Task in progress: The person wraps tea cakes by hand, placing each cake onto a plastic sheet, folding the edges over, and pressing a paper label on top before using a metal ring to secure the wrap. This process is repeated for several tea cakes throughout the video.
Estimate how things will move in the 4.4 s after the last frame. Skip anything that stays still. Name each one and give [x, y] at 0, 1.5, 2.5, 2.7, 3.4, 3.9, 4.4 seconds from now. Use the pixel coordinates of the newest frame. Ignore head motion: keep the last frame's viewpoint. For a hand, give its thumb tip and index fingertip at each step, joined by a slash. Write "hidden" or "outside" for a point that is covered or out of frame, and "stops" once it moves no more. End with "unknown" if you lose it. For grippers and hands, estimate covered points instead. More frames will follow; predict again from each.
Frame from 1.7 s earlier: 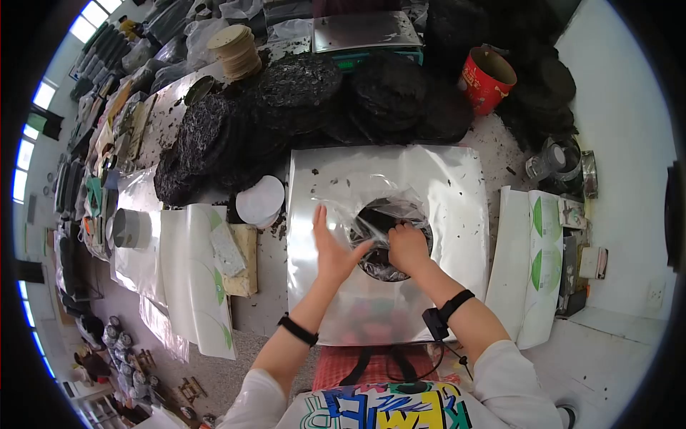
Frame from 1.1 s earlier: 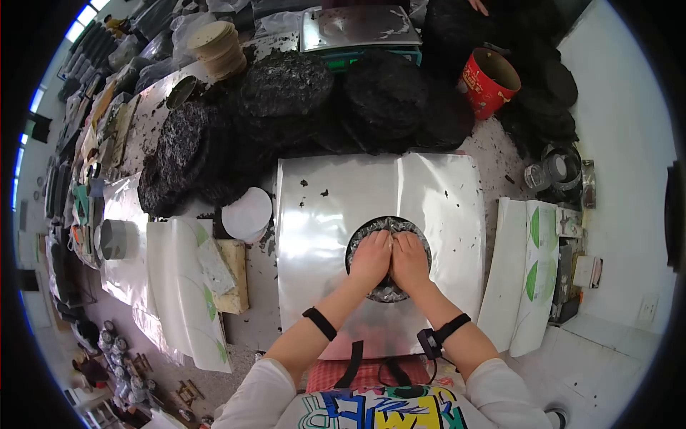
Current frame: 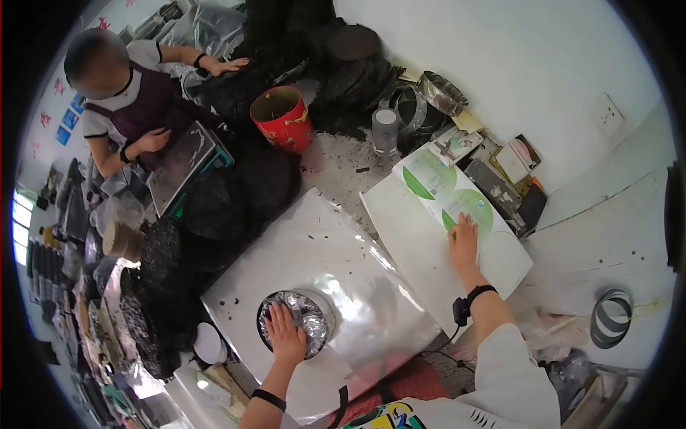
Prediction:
plastic-wrapped dark tea cake: [294, 324] [295, 323] [279, 330] [280, 330] [283, 334] [283, 334] [244, 420]
metal ring mold: [297, 324] [297, 324] [297, 324] [297, 321] [295, 387] [308, 376] [312, 371]
round green paper label: [467, 214] [279, 332] [281, 329] [282, 327] [283, 334] hidden hidden
left hand: [303, 330]/[284, 308] [314, 333]/[301, 313] [292, 329]/[271, 310] [263, 312]/[258, 302] [253, 382]/[253, 379] [254, 345]/[251, 339] [245, 411]/[236, 393]
right hand: [456, 236]/[457, 232] [305, 360]/[287, 330] [293, 335]/[278, 311] [282, 345]/[268, 322] [301, 323]/[307, 308] [312, 313]/[298, 297] [332, 349]/[320, 331]

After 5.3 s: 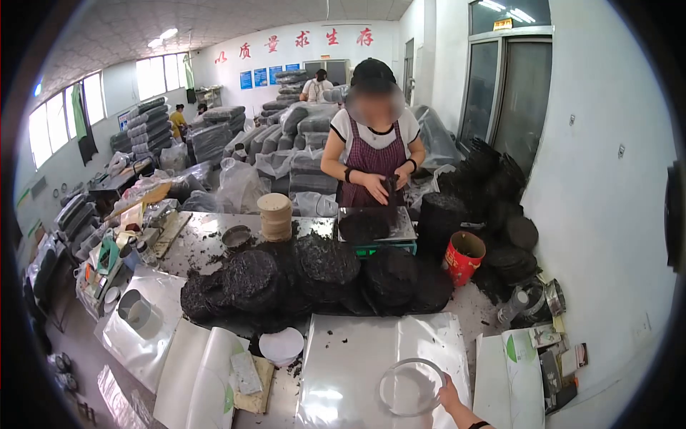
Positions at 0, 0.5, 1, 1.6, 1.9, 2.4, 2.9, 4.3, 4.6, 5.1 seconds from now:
metal ring mold: [400, 397] [412, 384] [412, 385] [413, 384] [414, 384] [373, 424] [390, 368] stops
round white-backed printed label: hidden hidden hidden hidden hidden hidden [291, 343] [347, 344] [391, 351] hidden
dark tea cake disc: hidden hidden hidden hidden [396, 272] [396, 272] [396, 272] [413, 285] [423, 337] [392, 363]

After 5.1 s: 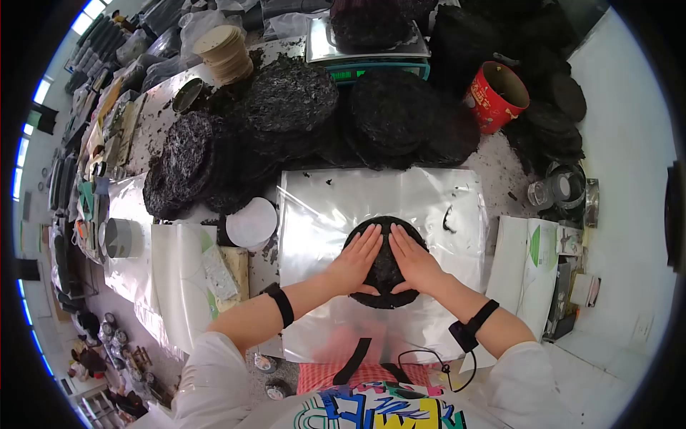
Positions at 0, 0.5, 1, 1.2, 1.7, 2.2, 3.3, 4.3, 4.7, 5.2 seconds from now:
stack of dark tea cake discs: [390, 113] [390, 113] [390, 113] [390, 113] [390, 113] [383, 107] [422, 133] [455, 237] [463, 240] [471, 261]
left hand: [380, 293]/[384, 236] [378, 292]/[384, 240] [374, 294]/[384, 241] [374, 294]/[384, 242] [381, 232]/[382, 222] [381, 227]/[378, 223] [391, 311]/[406, 291] [362, 269]/[351, 243] [403, 284]/[408, 251] [390, 258]/[398, 244]
right hand: [400, 291]/[395, 237] [406, 285]/[392, 242] [381, 341]/[378, 332] [383, 355]/[380, 346] [424, 215]/[418, 216] [406, 124]/[427, 126] [467, 158]/[453, 149] [473, 264]/[462, 248] [473, 271]/[467, 256] [495, 293]/[512, 275]

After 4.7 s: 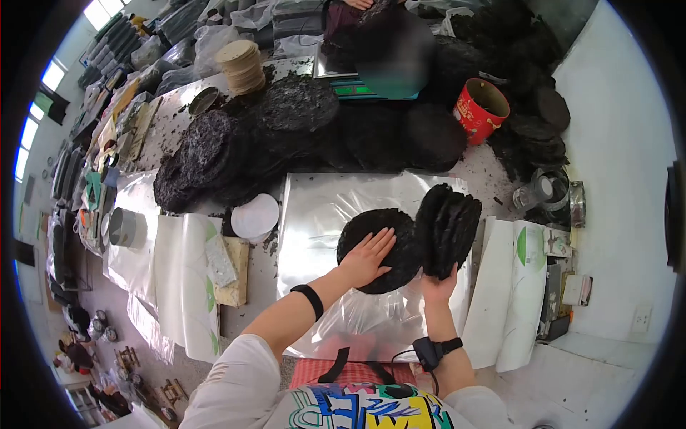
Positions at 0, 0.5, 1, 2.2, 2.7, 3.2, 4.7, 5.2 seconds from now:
stack of dark tea cake discs: [447, 231] [452, 242] [376, 252] [373, 251] [371, 252] [372, 253] [377, 253] [371, 255]
left hand: [392, 269]/[397, 238] [380, 244]/[388, 235] [351, 244]/[342, 221] [385, 282]/[394, 241] [384, 282]/[392, 241] [383, 278]/[392, 238] [333, 235]/[331, 230] [344, 324]/[337, 303]
right hand: [459, 261]/[453, 247] [478, 272]/[494, 258] [403, 264]/[420, 231] [370, 266]/[363, 233] [373, 269]/[363, 236] [367, 267]/[361, 234] [360, 267]/[367, 233] [351, 378]/[349, 377]

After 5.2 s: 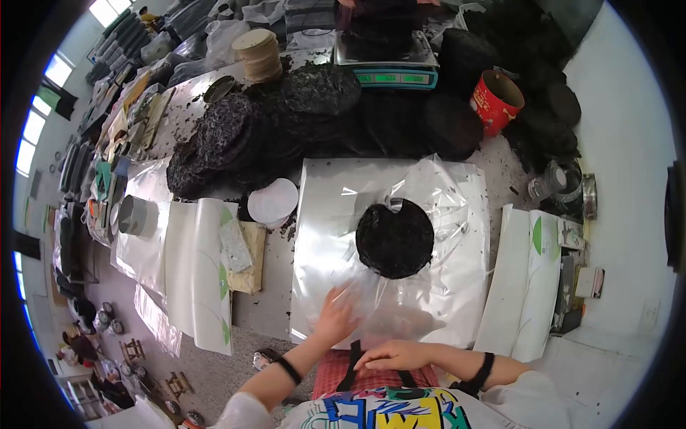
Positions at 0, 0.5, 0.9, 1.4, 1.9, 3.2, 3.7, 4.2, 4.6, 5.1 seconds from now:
round green paper label: [546, 235] [546, 235] [546, 235] [546, 235] [546, 235] [550, 237] [612, 251] [393, 233] [392, 232] [400, 237]
clear plastic sheet: [394, 247] [397, 229] [398, 225] [397, 232] [404, 229] [408, 234] [402, 235] [394, 235] [393, 230] [400, 236]
left hand: [365, 310]/[359, 287] [384, 273]/[384, 260] [380, 232]/[383, 209] [394, 240]/[401, 214] [404, 240]/[407, 212] [406, 242]/[408, 213] [407, 241]/[406, 211] [386, 229]/[401, 222] [376, 268]/[380, 250] [402, 205]/[404, 198]
right hand: [376, 363]/[372, 363] [400, 252]/[400, 245] [397, 236]/[399, 217] [398, 236]/[398, 219] [506, 235]/[514, 228] [542, 234]/[545, 235] [614, 261]/[614, 255] [391, 264]/[407, 225] [373, 244]/[383, 214] [369, 251]/[383, 221]

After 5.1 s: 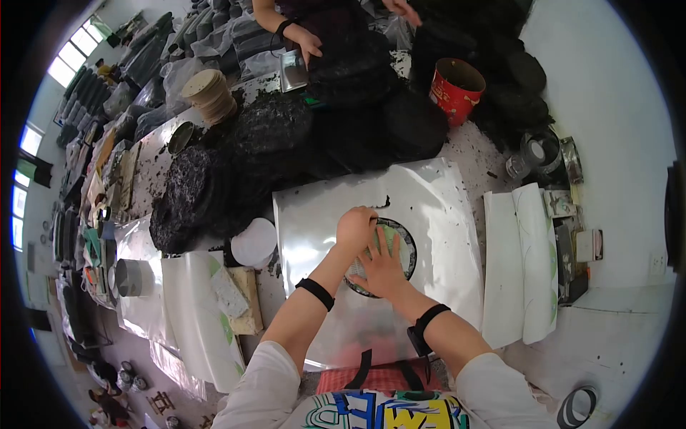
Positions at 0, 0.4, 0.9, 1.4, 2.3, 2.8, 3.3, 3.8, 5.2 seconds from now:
metal ring mold: [378, 257] [381, 300] [371, 334] [376, 327] [412, 273] [415, 271] [418, 276] [383, 262] [385, 256]
clear plastic sheet: [379, 257] [376, 251] [364, 242] [341, 245] hidden hidden hidden hidden hidden
stack of dark tea cake discs: [379, 257] [376, 251] [364, 242] [341, 245] hidden hidden hidden hidden hidden
clear plastic sheet: hidden hidden hidden [378, 270] [364, 279] [372, 275] [374, 274] [378, 281] [363, 261]
left hand: [376, 224]/[377, 216] [375, 284]/[382, 276] [346, 313]/[346, 308] [324, 252]/[310, 235] [330, 355]/[326, 352] [329, 363]/[327, 356] [331, 354]/[327, 352] [331, 348]/[331, 339] [248, 250]/[247, 248]
right hand: [353, 277]/[361, 244] [358, 287]/[362, 274] [392, 264]/[403, 235] [390, 276]/[391, 251] [450, 278]/[449, 274] [450, 277]/[448, 269] [449, 286]/[450, 259] [401, 300]/[399, 283] [386, 127]/[396, 126]

